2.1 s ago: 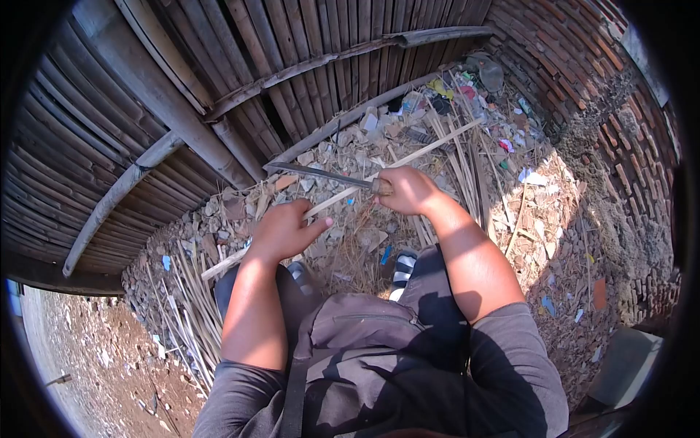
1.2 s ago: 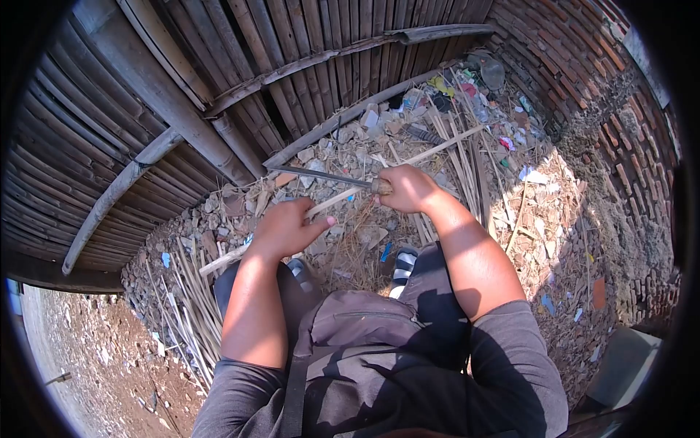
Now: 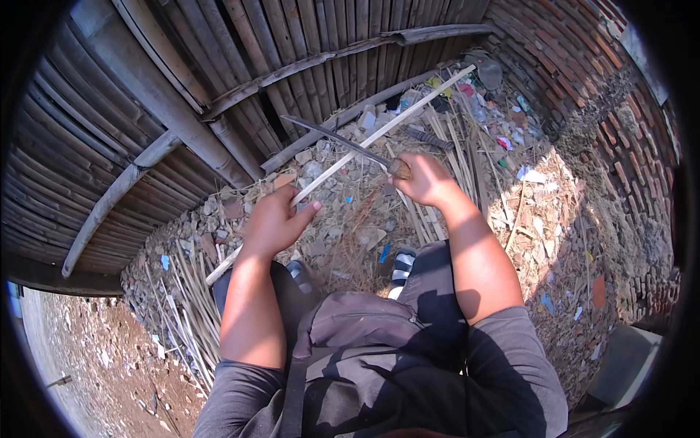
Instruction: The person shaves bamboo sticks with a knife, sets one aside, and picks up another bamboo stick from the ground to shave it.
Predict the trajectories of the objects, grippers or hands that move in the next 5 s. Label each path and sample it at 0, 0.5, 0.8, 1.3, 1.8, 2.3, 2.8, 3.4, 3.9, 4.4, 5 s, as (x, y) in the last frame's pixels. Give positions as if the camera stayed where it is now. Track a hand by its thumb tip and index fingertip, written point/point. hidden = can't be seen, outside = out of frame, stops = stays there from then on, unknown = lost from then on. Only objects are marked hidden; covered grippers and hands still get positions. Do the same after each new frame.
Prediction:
long knife with wooden handle: (350, 145) (343, 158) (345, 155) (352, 152) (331, 170) (337, 170) (333, 184) (330, 195) (329, 197) (329, 200) (336, 177)
long pale bamboo stick: (336, 166) (334, 177) (335, 179) (336, 178) (339, 181) (337, 189) (339, 196) (338, 206) (336, 209) (335, 212) (329, 196)
left hand: (320, 206)/(298, 206) (320, 211)/(297, 206) (323, 212)/(299, 207) (324, 212)/(300, 208) (325, 214)/(301, 210) (325, 217)/(301, 210) (331, 222)/(307, 214) (334, 228)/(310, 219) (335, 231)/(311, 220) (335, 230)/(311, 222) (325, 221)/(302, 216)
right hand: (392, 182)/(399, 165) (387, 188)/(392, 171) (392, 186)/(396, 171) (395, 183)/(401, 166) (376, 197)/(381, 181) (380, 194)/(383, 177) (376, 204)/(376, 187) (369, 212)/(375, 195) (372, 214)/(373, 198) (371, 217)/(372, 199) (376, 199)/(378, 181)

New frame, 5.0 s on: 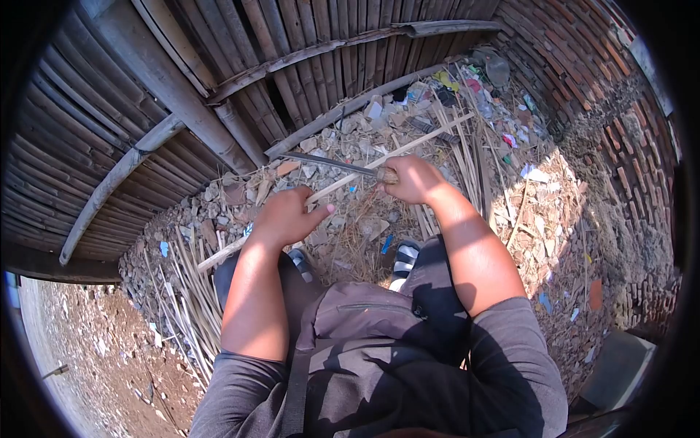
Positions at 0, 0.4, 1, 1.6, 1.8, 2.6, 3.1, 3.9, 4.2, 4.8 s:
long knife with wooden handle: (343, 165) (338, 168) (352, 138) (357, 135) (348, 146) (336, 162) (347, 148) (342, 161) (340, 167) (338, 173)
long pale bamboo stick: (337, 184) (341, 183) (349, 168) (351, 167) (350, 170) (350, 174) (349, 170) (346, 179) (346, 185) (344, 190)
right hand: (384, 189)/(386, 170) (382, 190)/(381, 171) (396, 173)/(400, 154) (398, 171)/(403, 153) (394, 177)/(398, 159) (384, 185)/(388, 168) (392, 179)/(395, 160) (386, 187)/(391, 172) (385, 191)/(390, 175) (380, 195)/(389, 179)

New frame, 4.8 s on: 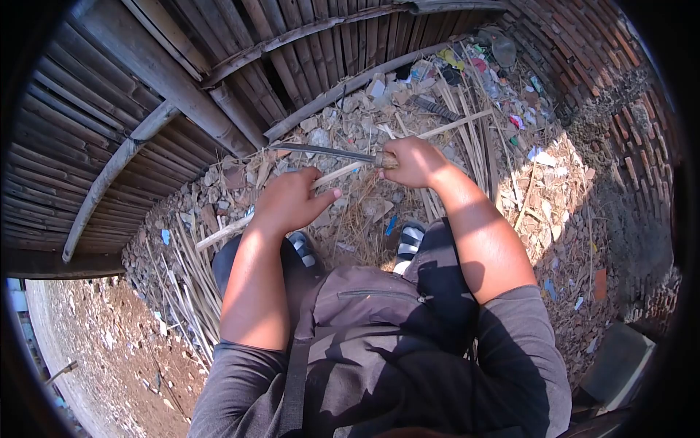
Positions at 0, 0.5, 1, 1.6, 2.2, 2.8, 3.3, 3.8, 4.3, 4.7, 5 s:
long knife with wooden handle: (338, 153) (337, 157) (334, 165) (334, 166) (338, 155) (342, 144) (349, 129) (357, 117) (361, 107) (334, 146) (356, 115)
long pale bamboo stick: (345, 171) (343, 174) (343, 179) (344, 184) (343, 188) (335, 177) (339, 157) (346, 145) stops
left hand: (339, 195)/(316, 182) (340, 197)/(315, 183) (343, 202)/(319, 184) (347, 205)/(324, 190) (349, 208)/(325, 189) (340, 199)/(314, 183) (336, 187)/(306, 183) (332, 178)/(306, 178) stops

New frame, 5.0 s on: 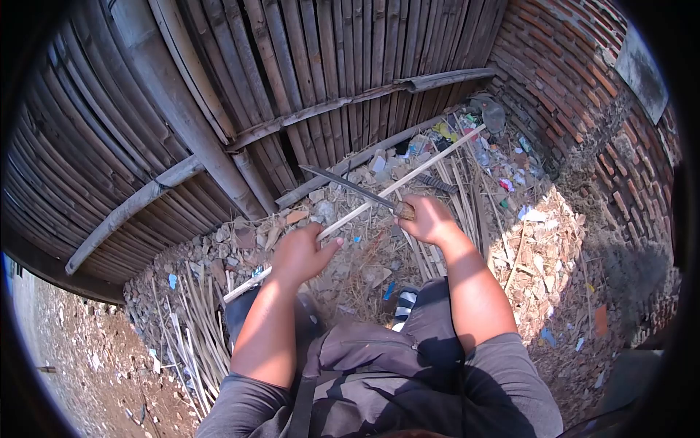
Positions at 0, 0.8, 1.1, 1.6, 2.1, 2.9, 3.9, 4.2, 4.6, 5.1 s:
long knife with wooden handle: (360, 191) (351, 202) (347, 206) (347, 210) (347, 222) (341, 233) (341, 237) (342, 239) stops
long pale bamboo stick: (354, 214) (356, 218) (355, 218) (353, 221) (350, 231) (349, 244) (348, 247) (346, 249) (344, 251) (344, 254)
left hand: (342, 242)/(318, 241) (342, 245)/(320, 242) (340, 245)/(320, 240) (341, 247)/(319, 242) (343, 255)/(322, 247) (348, 264)/(328, 248) stops
right hand: (396, 222)/(403, 205) (393, 230)/(396, 211) (390, 232)/(392, 213) (389, 235)/(391, 218) (386, 242)/(389, 225) (381, 250)/(381, 232) (380, 253)/(382, 236) (380, 255)/(381, 239) stops

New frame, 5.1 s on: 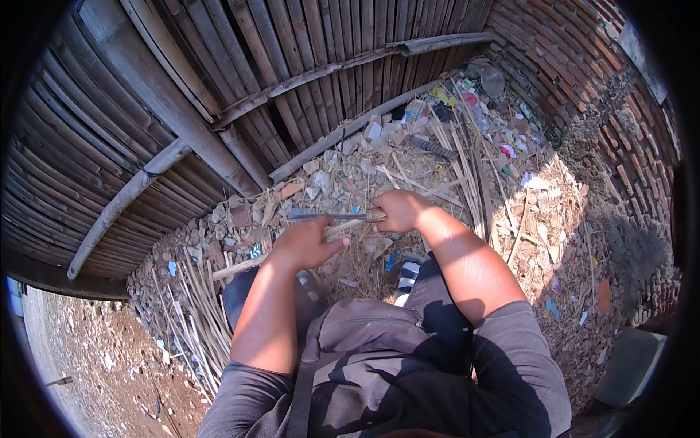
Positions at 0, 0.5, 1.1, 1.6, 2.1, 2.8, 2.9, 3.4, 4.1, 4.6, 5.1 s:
long knife with wooden handle: (340, 216) (340, 218) (339, 212) (350, 183) (345, 186) (340, 191) (343, 181) (344, 177) (335, 194) (336, 197) (335, 211)
long pale bamboo stick: (340, 228) (339, 229) (339, 230) (330, 210) (323, 182) (328, 184) (329, 184) (330, 181) (334, 185) (335, 192) (343, 213)
left hand: (348, 243)/(328, 225) (349, 245)/(329, 226) (350, 245)/(329, 227) (331, 228)/(306, 226) (322, 210)/(296, 214) (325, 212)/(299, 215) (325, 212)/(300, 216) (324, 211)/(298, 216) (326, 214)/(300, 217) (329, 218)/(303, 218) (341, 232)/(314, 229)
right hand: (378, 232)/(379, 213) (377, 232)/(378, 213) (377, 227)/(377, 209) (390, 207)/(392, 185) (388, 208)/(389, 185) (387, 210)/(387, 187) (387, 204)/(388, 182) (391, 204)/(390, 182) (385, 213)/(383, 192) (383, 217)/(384, 195) (380, 224)/(377, 203)

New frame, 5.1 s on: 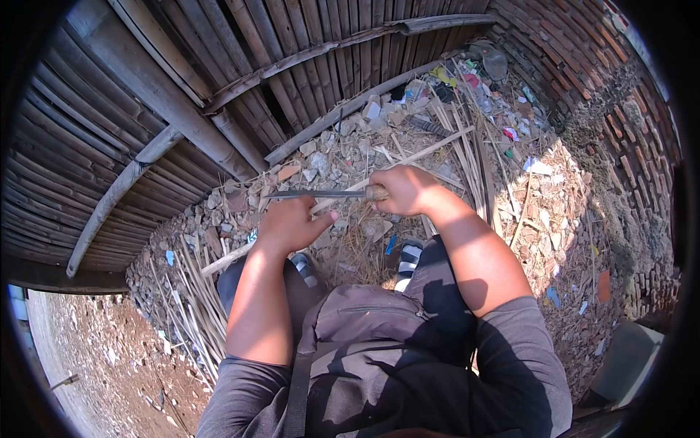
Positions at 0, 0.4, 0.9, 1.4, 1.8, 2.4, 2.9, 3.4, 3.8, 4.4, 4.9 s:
long knife with wooden handle: (331, 194) (332, 200) (333, 201) (334, 202) (335, 202) (335, 204) (337, 205) (337, 206) (338, 208) (339, 208) hidden
long pale bamboo stick: (340, 196) (340, 206) (339, 207) (338, 209) stops
left hand: (337, 216)/(309, 214) (343, 224)/(317, 216) (343, 225)/(317, 214) (343, 226)/(320, 210) (343, 227)/(321, 209) (344, 228)/(321, 210) stops
right hand: (379, 208)/(375, 186) (376, 212)/(371, 191) (376, 213)/(372, 192) (375, 214)/(372, 193) (374, 216)/(374, 194) (374, 217)/(375, 196) (374, 218)/(373, 198) stops

